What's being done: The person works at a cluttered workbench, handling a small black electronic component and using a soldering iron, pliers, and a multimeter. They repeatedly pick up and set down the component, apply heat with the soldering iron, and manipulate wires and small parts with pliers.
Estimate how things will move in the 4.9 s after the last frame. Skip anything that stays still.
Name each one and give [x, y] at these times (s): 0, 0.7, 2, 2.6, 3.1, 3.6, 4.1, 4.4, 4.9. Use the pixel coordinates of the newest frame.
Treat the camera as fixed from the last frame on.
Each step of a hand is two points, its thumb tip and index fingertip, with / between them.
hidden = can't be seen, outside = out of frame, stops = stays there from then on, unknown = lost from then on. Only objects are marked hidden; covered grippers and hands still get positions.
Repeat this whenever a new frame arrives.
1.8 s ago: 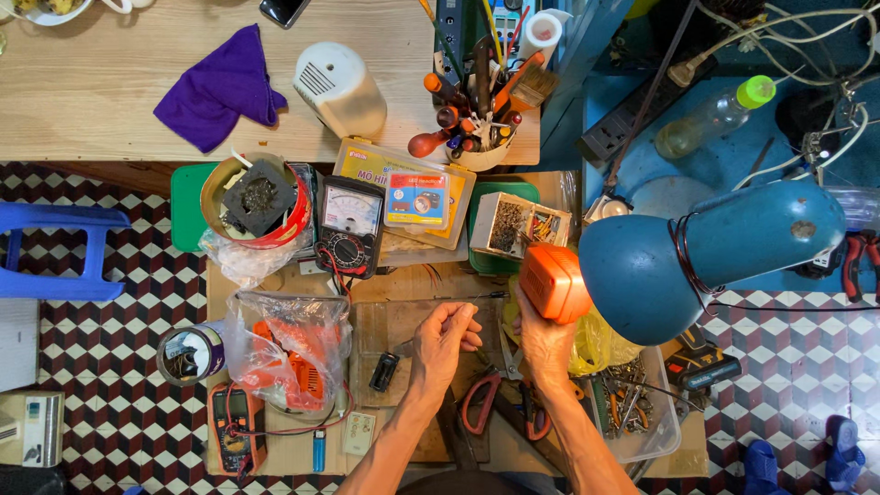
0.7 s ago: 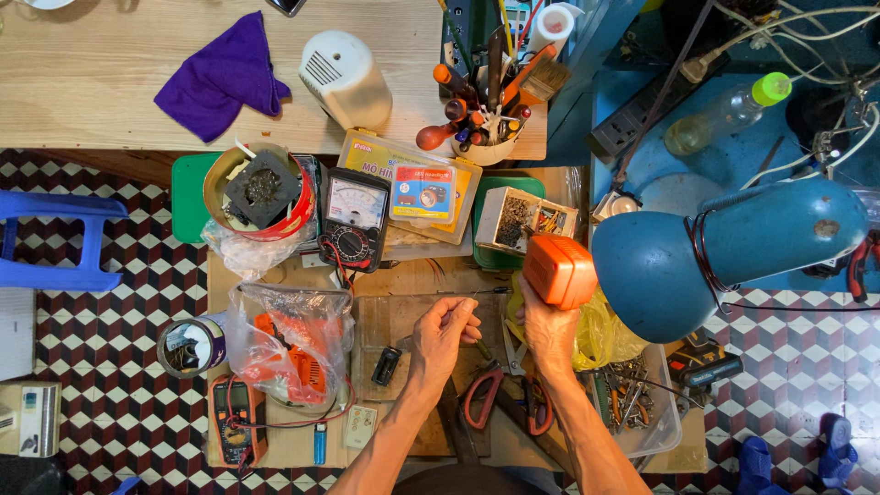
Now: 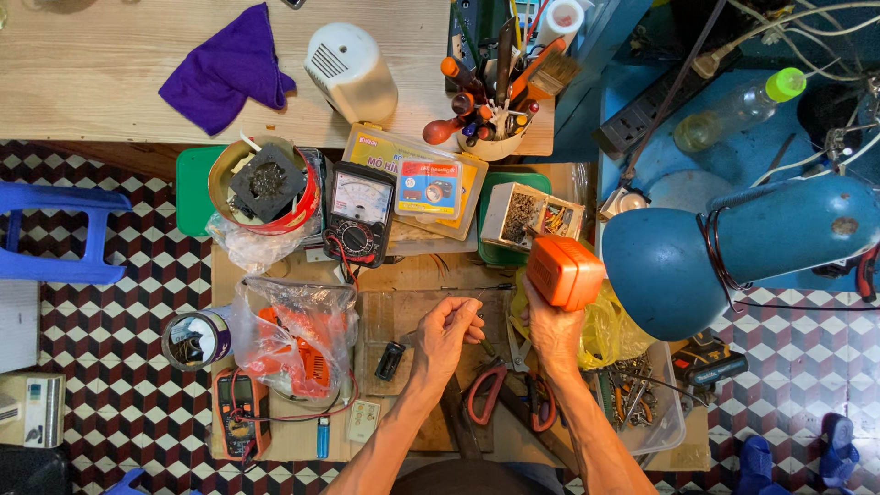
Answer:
orange soldering gun: [565, 272] [570, 272] [630, 379] [628, 374] [633, 376] stops
left hand: [470, 304]/[479, 308] [469, 303]/[477, 307] [539, 269]/[534, 264] [545, 277]/[541, 272] stops
right hand: [527, 280]/[534, 278] [528, 278]/[539, 275] [577, 372]/[581, 366] [567, 374]/[576, 358] [573, 367]/[578, 366] [574, 370]/[577, 370] [574, 369]/[581, 366] stops

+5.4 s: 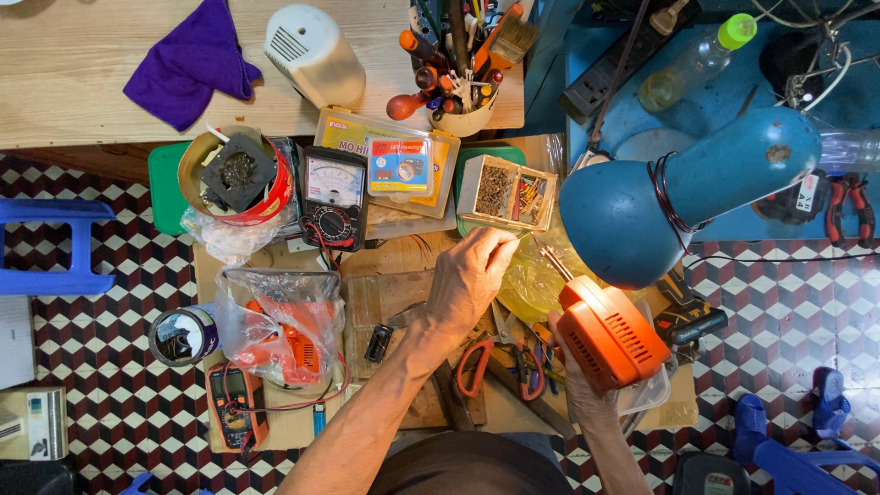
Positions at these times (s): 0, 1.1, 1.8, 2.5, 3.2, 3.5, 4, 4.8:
orange soldering gun: [610, 333] [608, 336] [616, 348] outside outside hidden hidden hidden
thin copper wire: [525, 235] [524, 237] hidden hidden hidden hidden [568, 293] [512, 355]
left hand: [512, 245]/[507, 240] [511, 248]/[508, 241] [506, 252]/[502, 248] [514, 289]/[511, 280] [555, 272]/[544, 271] [569, 285]/[560, 280] [563, 312]/[560, 299] [558, 278]/[556, 269]
right hand: [549, 335]/[552, 327] [550, 335]/[554, 334] [559, 348]/[567, 335] outside outside unknown

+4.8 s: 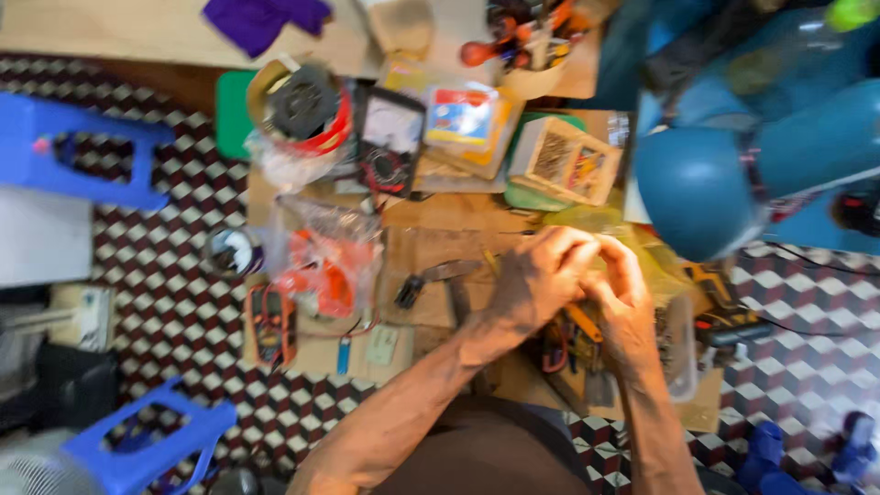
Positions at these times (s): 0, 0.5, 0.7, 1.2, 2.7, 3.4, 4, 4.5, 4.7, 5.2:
small black bobbin with copper coil: [410, 292] [410, 292] [410, 292] [409, 288] [464, 300] [480, 333] [465, 275] [453, 292] [451, 327] [468, 315]
thin copper wire: [530, 317] [496, 343] [483, 353] [423, 309] [532, 336] [496, 354] [462, 381] [585, 311] [619, 295] [485, 330]
left hand: [588, 250]/[588, 242] [401, 317]/[400, 303] [402, 314]/[381, 289] [416, 296]/[400, 265] [462, 329]/[473, 290] [466, 353]/[488, 323] [451, 277]/[463, 273] [451, 316]/[463, 283] [438, 347]/[461, 316] [453, 334]/[471, 321]
right hand: [591, 274]/[593, 248] [607, 325]/[601, 320] [461, 341]/[470, 320] [424, 300]/[424, 306] [559, 355]/[545, 343] [499, 368]/[483, 345] [475, 396]/[469, 387] [616, 325]/[597, 319] [646, 298]/[629, 294] [488, 345]/[482, 306]

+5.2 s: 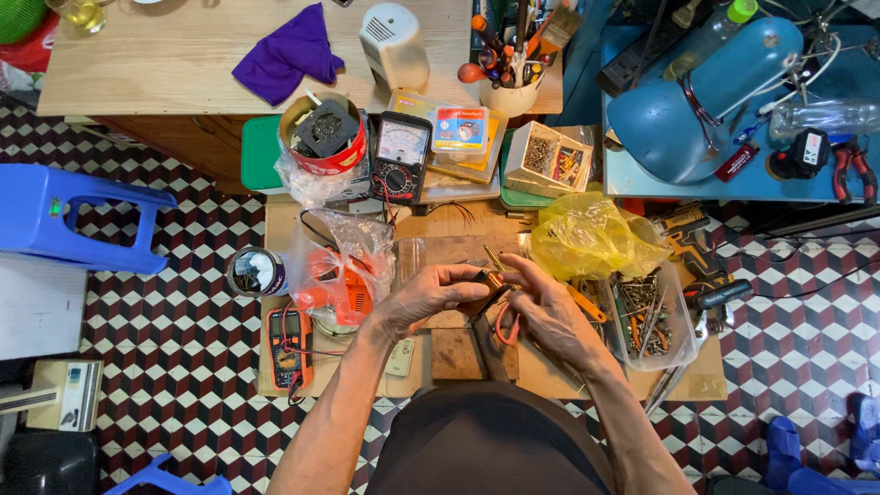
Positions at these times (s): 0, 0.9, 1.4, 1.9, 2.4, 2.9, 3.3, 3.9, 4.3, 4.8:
small black bobbin with copper coil: [488, 282] [465, 246] [471, 266] [443, 233] [435, 226] [437, 261] [414, 244] [398, 214] [387, 234] [393, 248]
thin copper wire: [507, 285] [482, 321] [593, 227] [549, 310] [562, 310] [662, 267] [657, 285] [644, 312] [704, 290] [609, 277]
left hand: [480, 290]/[492, 284] [465, 244]/[467, 239] [460, 259]/[474, 256] [432, 223]/[439, 225] [424, 217]/[431, 220] [446, 269]/[448, 248] [403, 235]/[419, 234] [387, 205]/[390, 206] [394, 243]/[388, 220] [397, 255]/[395, 238]
right hand: [513, 296]/[502, 265] [502, 329]/[490, 327] [612, 236]/[598, 228] [564, 314]/[559, 321] [578, 316]/[570, 326] [686, 266]/[674, 270] [670, 285]/[663, 290] [658, 311]/[652, 323] [716, 287]/[709, 298] [723, 264]/[718, 264]

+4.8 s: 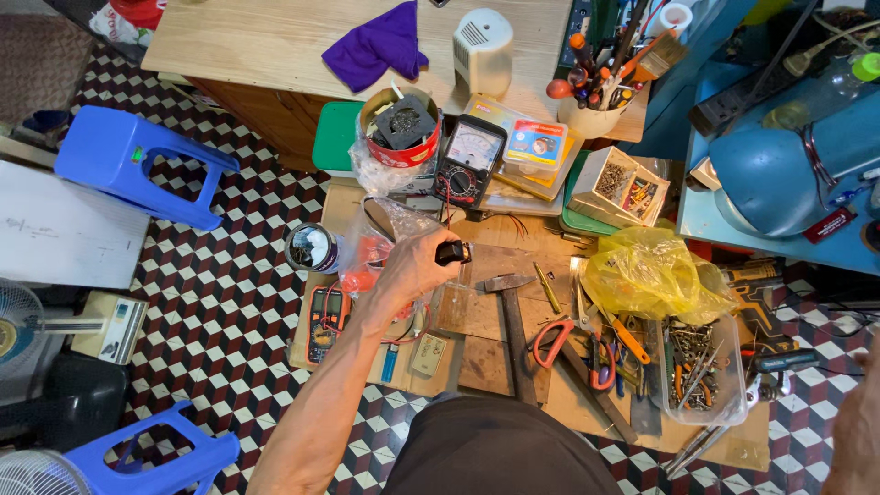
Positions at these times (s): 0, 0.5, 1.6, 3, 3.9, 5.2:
small black bobbin with copper coil: [454, 253] [526, 298] [509, 293] [531, 273] [592, 267] [537, 210]
thin copper wire: [678, 325] [560, 286] [658, 240] [577, 260] [655, 236] [588, 244]
left hand: [457, 260]/[457, 244] [526, 314]/[536, 287] [512, 311]/[529, 285] [542, 284]/[539, 262] [589, 281]/[603, 259] [528, 200]/[530, 207]
right hand: [817, 336]/[809, 335] [566, 290]/[565, 286] [675, 250]/[668, 245] [592, 269]/[586, 264] [670, 234]/[661, 235] [632, 284]/[638, 265]

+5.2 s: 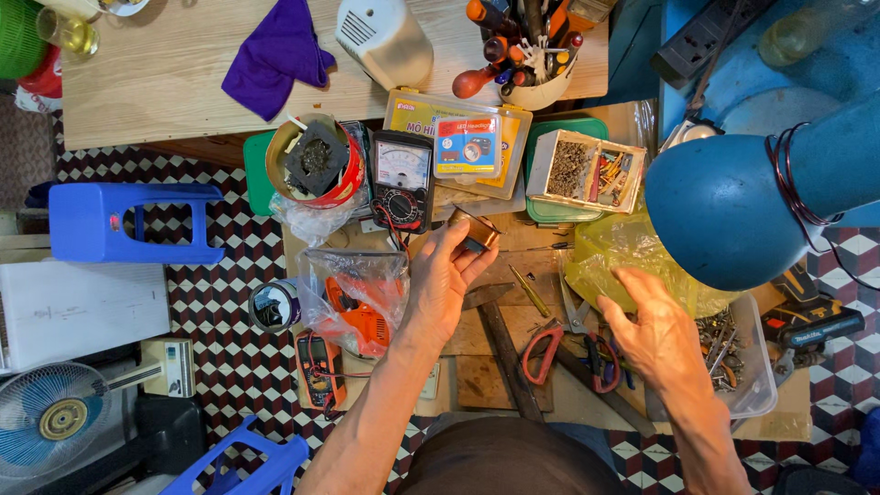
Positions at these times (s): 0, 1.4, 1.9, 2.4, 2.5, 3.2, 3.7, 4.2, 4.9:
small black bobbin with copper coil: [474, 231] [503, 294] [462, 246] [438, 251] [442, 265] [431, 261] [410, 234] [400, 242] [441, 273]
thin copper wire: [543, 261] [542, 240] [536, 306] [591, 316] [615, 304] [636, 301] [644, 322] [699, 317] [511, 276]
left hand: [459, 226]/[468, 226] [502, 292]/[514, 269] [450, 240]/[459, 234] [451, 263]/[442, 236] [447, 277]/[444, 248] [413, 254]/[431, 250] [402, 230]/[403, 218] [410, 251]/[402, 226] [452, 284]/[449, 246]
right hand: [605, 297]/[612, 268] [547, 239]/[549, 232] [552, 317]/[555, 312] [614, 328]/[611, 321] [634, 316]/[633, 307] [655, 306]/[662, 301] [661, 330]/[667, 328] [718, 323]/[724, 319] [565, 320]/[589, 275]

